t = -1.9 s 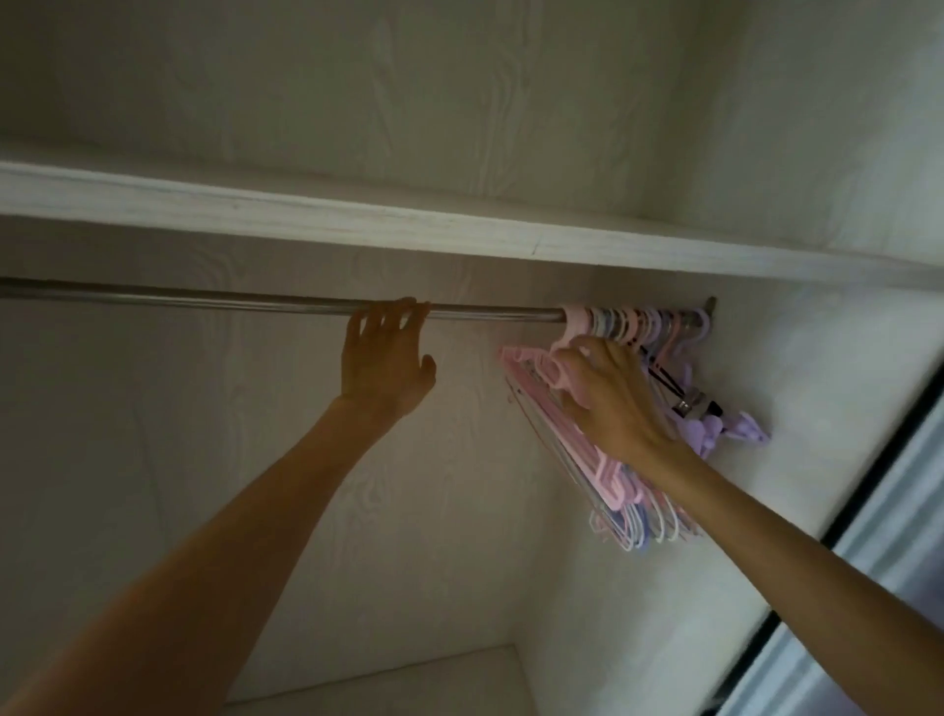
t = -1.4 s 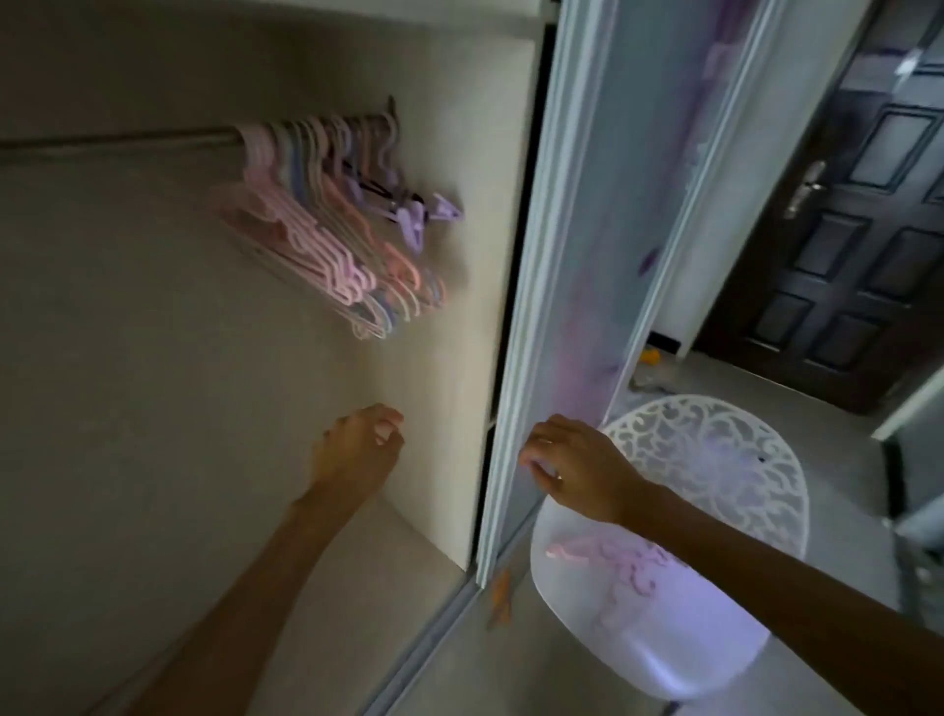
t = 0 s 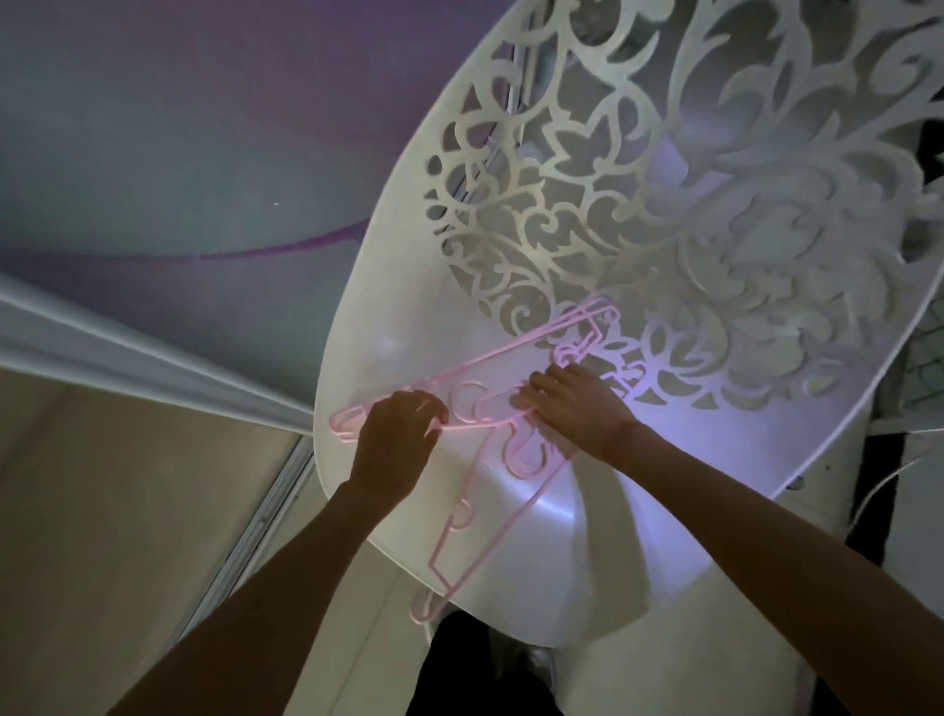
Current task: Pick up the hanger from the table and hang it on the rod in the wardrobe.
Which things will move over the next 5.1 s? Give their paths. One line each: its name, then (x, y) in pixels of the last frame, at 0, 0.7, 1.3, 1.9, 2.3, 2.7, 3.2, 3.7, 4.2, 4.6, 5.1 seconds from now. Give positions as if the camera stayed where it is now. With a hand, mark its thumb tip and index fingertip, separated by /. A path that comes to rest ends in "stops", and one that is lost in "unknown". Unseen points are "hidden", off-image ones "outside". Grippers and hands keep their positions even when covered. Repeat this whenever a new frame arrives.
pink plastic hanger: (479, 381) (529, 332) (592, 346) hidden hidden hidden hidden hidden hidden hidden hidden
pink plastic hanger: (509, 495) (520, 411) (492, 484) hidden hidden hidden hidden hidden hidden hidden hidden
left hand: (438, 436)/(439, 424) (452, 445)/(448, 424) (412, 439)/(397, 479) unknown
right hand: (545, 416)/(539, 417) (563, 350)/(550, 346) (658, 346)/(623, 332) unknown

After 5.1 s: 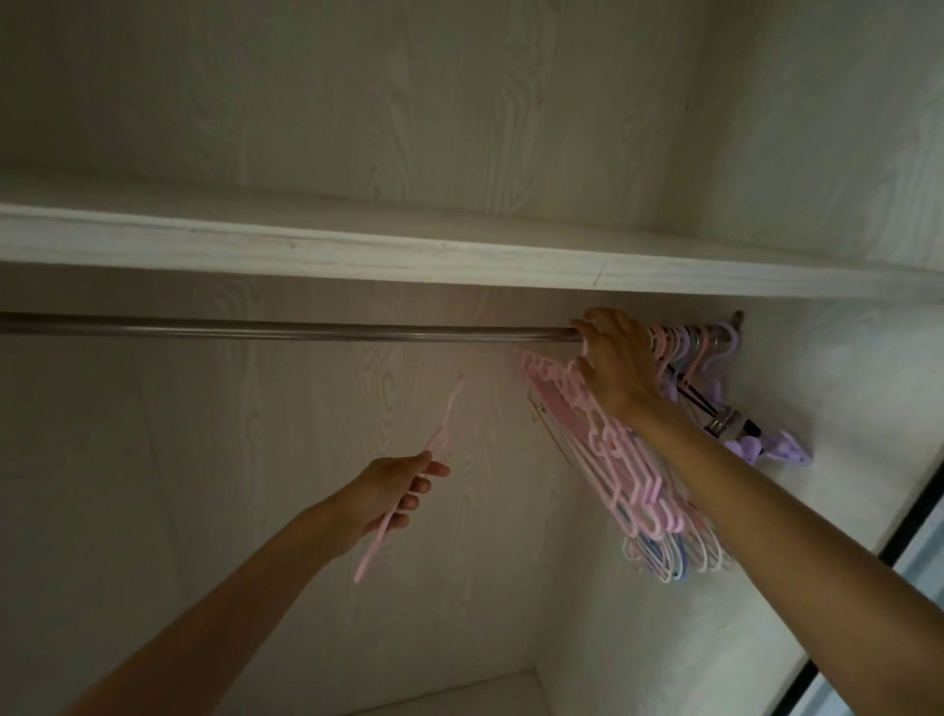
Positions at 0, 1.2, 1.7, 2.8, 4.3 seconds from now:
pink plastic hanger: (410, 480) (594, 459) (548, 445) (594, 429) hidden
left hand: (430, 453)/(449, 474) (488, 357)/(486, 307) (452, 349)/(458, 325) (451, 352)/(457, 328) outside
right hand: (582, 359)/(579, 323) (564, 388)/(567, 420) (532, 401)/(542, 393) (580, 354)/(579, 314) outside

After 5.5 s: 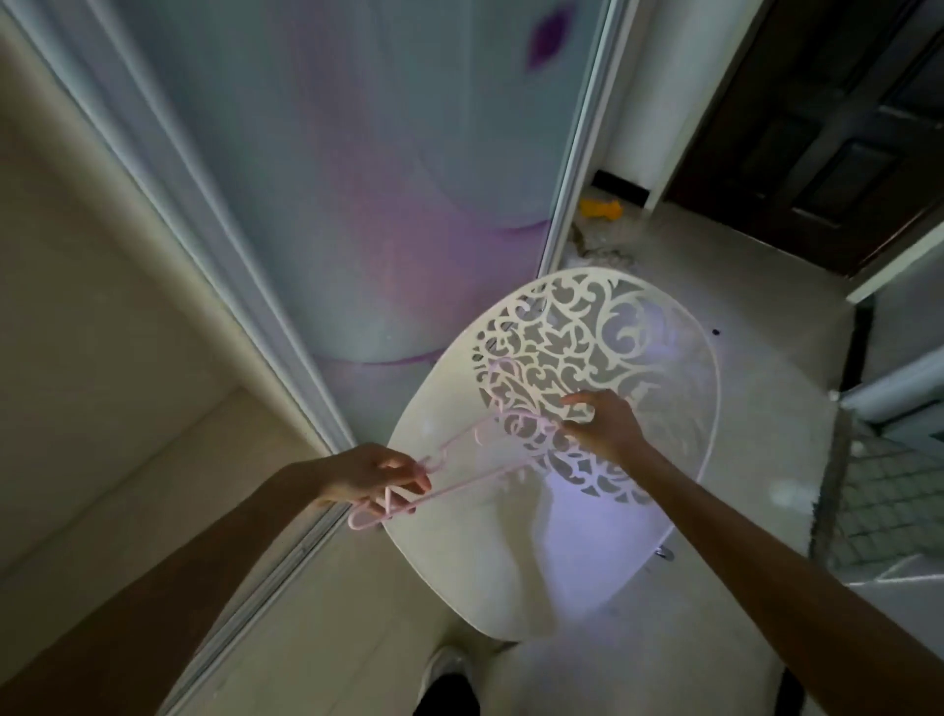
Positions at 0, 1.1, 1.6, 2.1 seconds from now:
pink plastic hanger: (457, 465) hidden hidden outside

